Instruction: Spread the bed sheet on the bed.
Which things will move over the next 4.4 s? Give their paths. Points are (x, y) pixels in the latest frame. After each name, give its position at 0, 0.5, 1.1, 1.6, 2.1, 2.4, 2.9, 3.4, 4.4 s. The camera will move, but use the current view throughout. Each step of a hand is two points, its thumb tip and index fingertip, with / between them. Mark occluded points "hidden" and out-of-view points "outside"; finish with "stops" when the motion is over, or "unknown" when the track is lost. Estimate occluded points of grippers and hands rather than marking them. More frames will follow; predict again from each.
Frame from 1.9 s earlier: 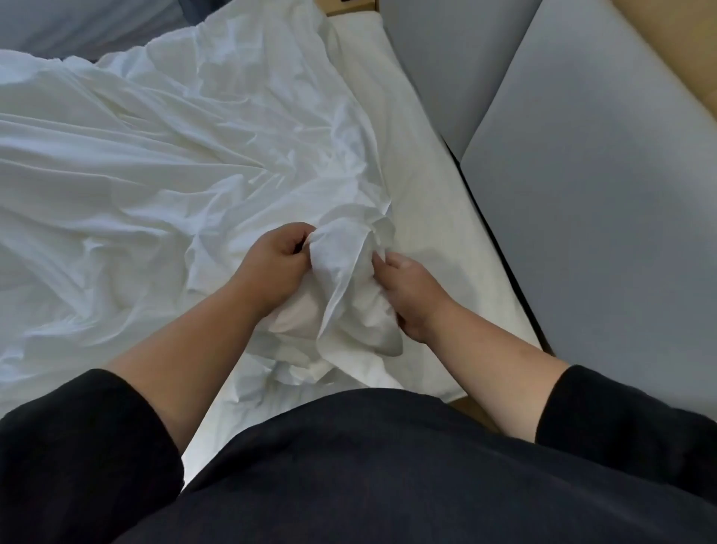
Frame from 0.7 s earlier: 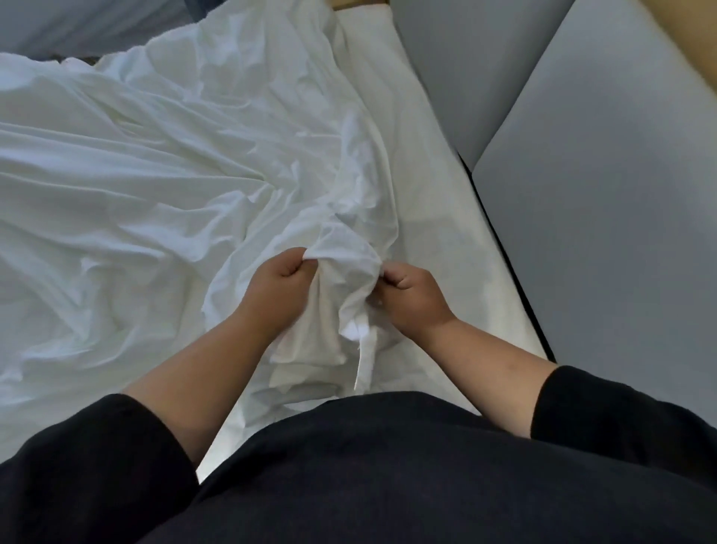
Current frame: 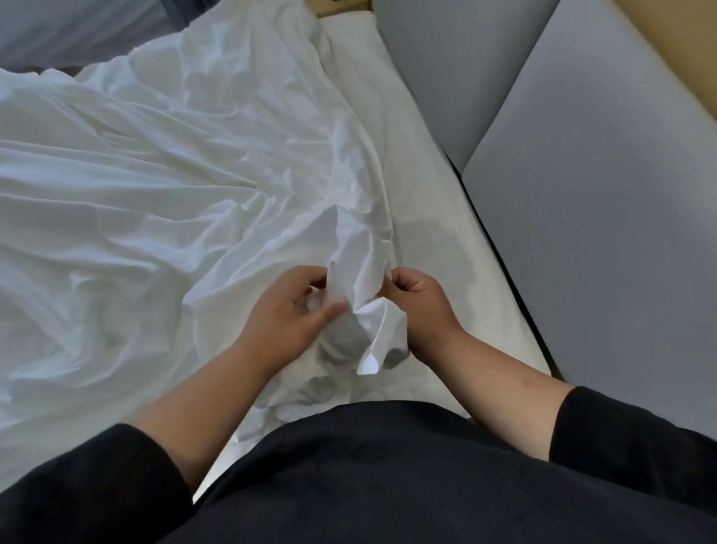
white duvet cover sheet: (207, 202) (193, 221) (197, 239) (199, 252) (186, 258) (176, 257) (174, 259) (151, 280) (136, 251)
left hand: (346, 301)/(338, 288) (308, 294)/(295, 318) (323, 327)/(312, 353) (302, 309)/(303, 342) (288, 323)/(268, 344) (323, 352)/(297, 377) (306, 308)/(299, 334) (309, 302)/(299, 317) (218, 254)/(214, 253)
right hand: (370, 270)/(386, 301) (377, 249)/(389, 267) (319, 266)/(323, 269) (355, 299)/(353, 315) (338, 292)/(339, 312) (344, 297)/(340, 312) (359, 294)/(359, 311) (309, 384)/(319, 413) (330, 284)/(340, 310)

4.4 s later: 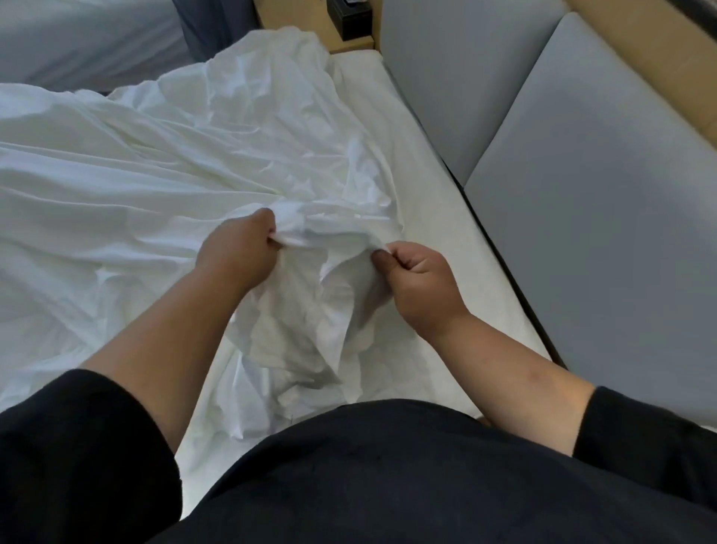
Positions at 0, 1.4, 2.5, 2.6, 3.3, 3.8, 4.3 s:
white duvet cover sheet: (207, 219) (206, 224) (173, 317) (197, 311) (291, 335) (279, 335) (143, 314)
left hand: (269, 232)/(265, 231) (336, 358)/(339, 348) (315, 490)/(310, 439) (297, 441)/(277, 404) (335, 399)/(327, 381) (329, 398)/(311, 394) (155, 369)/(141, 384)
right hand: (377, 251)/(383, 278) (405, 254)/(385, 259) (440, 410)/(433, 402) (468, 387)/(463, 373) (433, 348)/(442, 366) (451, 401)/(459, 393) (466, 370)/(479, 347)

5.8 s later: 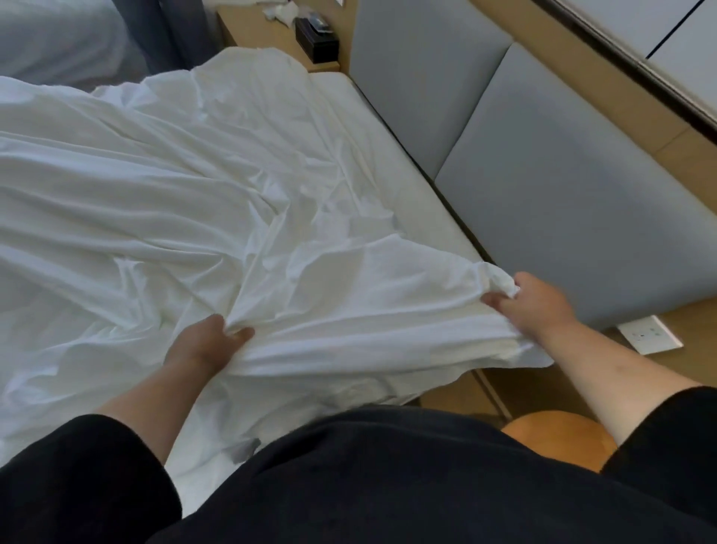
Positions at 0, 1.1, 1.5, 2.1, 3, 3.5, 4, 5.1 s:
white duvet cover sheet: (230, 241) (279, 245) (305, 256) (304, 237) (275, 192) (312, 215) (294, 177) (306, 171)
left hand: (248, 324)/(223, 337) (316, 298)/(300, 291) (340, 293)/(330, 300) (338, 263)/(337, 270) (243, 294)/(227, 280) (387, 250)/(370, 257) (380, 203)/(366, 233) (395, 203)/(400, 217)
right hand: (483, 294)/(509, 300) (440, 286)/(445, 286) (381, 275)/(385, 281) (415, 240)/(416, 251) (409, 248)/(410, 244) (406, 239)/(408, 251) (374, 218)/(356, 230) (378, 169)/(368, 199)

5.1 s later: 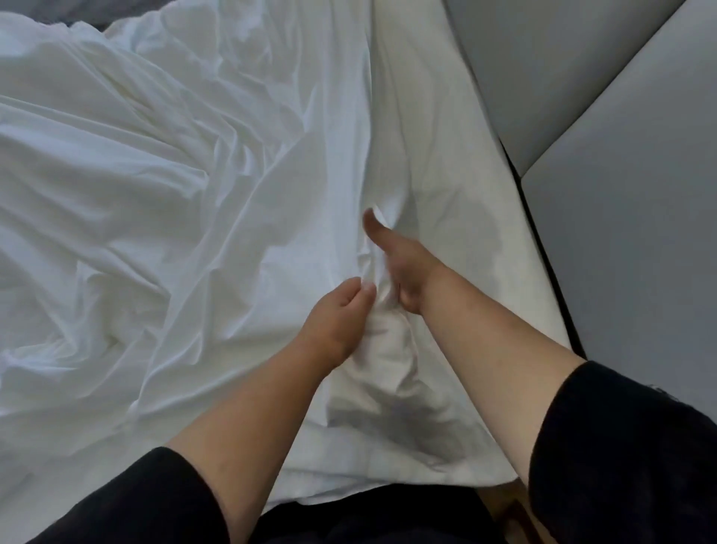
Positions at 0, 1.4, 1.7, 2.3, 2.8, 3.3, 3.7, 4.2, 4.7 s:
white duvet cover sheet: (218, 219) (192, 186) (204, 181) (200, 219) (199, 230) (187, 263) (161, 283) (82, 310) (49, 333)
left hand: (371, 279)/(383, 297) (264, 184)/(290, 195) (304, 207)/(321, 212) (209, 273)/(202, 277) (96, 238)/(71, 246) (104, 419)/(94, 410) (53, 412)/(28, 388) outside outside
right hand: (352, 215)/(353, 244) (333, 249)/(334, 255) (346, 192)/(325, 208) (323, 202)/(356, 202) (379, 155)/(414, 122) (327, 256)/(345, 223) (143, 403)/(149, 379) (116, 401)/(111, 363) (28, 482)/(52, 452)

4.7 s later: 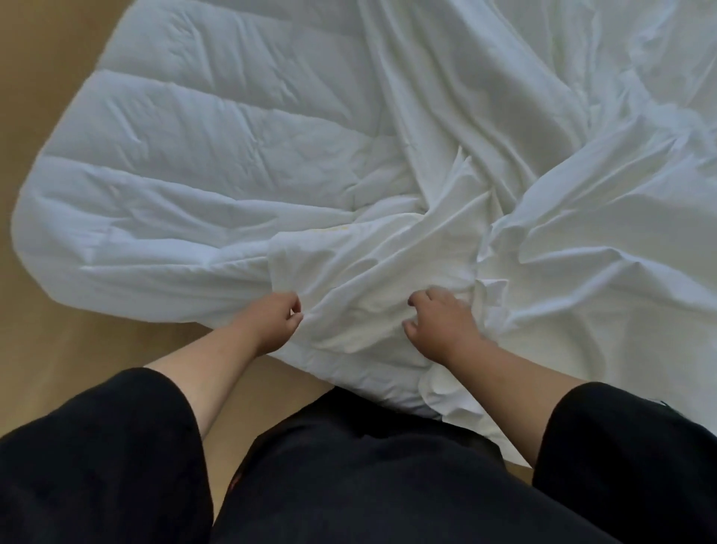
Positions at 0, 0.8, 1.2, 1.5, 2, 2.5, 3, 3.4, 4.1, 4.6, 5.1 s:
white duvet cover sheet: (532, 213) (439, 229) (407, 199) (425, 201) (510, 202) (489, 222) (487, 219) (425, 213) (383, 248) (350, 232) (260, 177)
white quilted duvet: (218, 174) (218, 174) (218, 174) (218, 174) (218, 174) (218, 174) (218, 174) (218, 174) (198, 138) (173, 97) (89, 105)
left hand: (299, 311)/(295, 312) (300, 247)/(279, 252) (248, 266)/(243, 282) (329, 243)/(336, 249) (413, 259)/(409, 267) (405, 213)/(391, 221) (348, 231)/(359, 240) (313, 241)/(326, 253) (261, 288)/(274, 262) (253, 240)/(243, 239) (139, 230)/(167, 241)
right hand: (407, 318)/(413, 302) (348, 262)/(343, 260) (247, 298)/(236, 295) (245, 328)/(221, 322) (392, 280)/(453, 289) (453, 273)/(489, 306) (349, 280)/(373, 277) (325, 269)/(326, 274) (261, 294)/(274, 311) (211, 272)/(200, 297) (105, 266)/(117, 280)

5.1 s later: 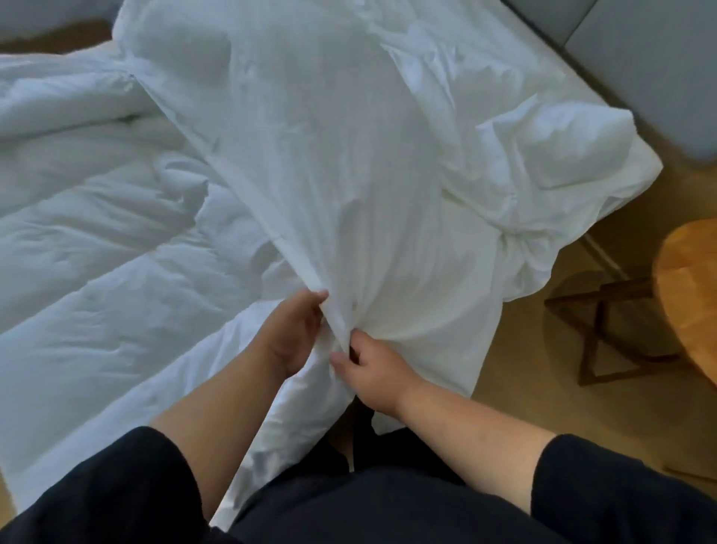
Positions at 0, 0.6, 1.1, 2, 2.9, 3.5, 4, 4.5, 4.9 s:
white duvet cover sheet: (392, 168) (388, 207) (394, 213) (347, 228) (355, 153) (355, 153) (355, 153) (504, 131) (520, 122)
left hand: (331, 298)/(346, 292) (319, 350)/(319, 348) (325, 357)/(318, 364) (268, 388)/(288, 390) (321, 401)/(312, 356) (600, 334)/(585, 317) (554, 266)/(543, 257) (556, 234)/(539, 215) (599, 199)/(576, 187)
right hand: (329, 354)/(338, 360) (422, 280)/(427, 301) (405, 280)/(405, 287) (291, 432)/(313, 395) (415, 432)/(418, 412) (687, 351)/(674, 337) (649, 270)/(641, 258) (646, 209)/(650, 195) (627, 177)/(620, 169)

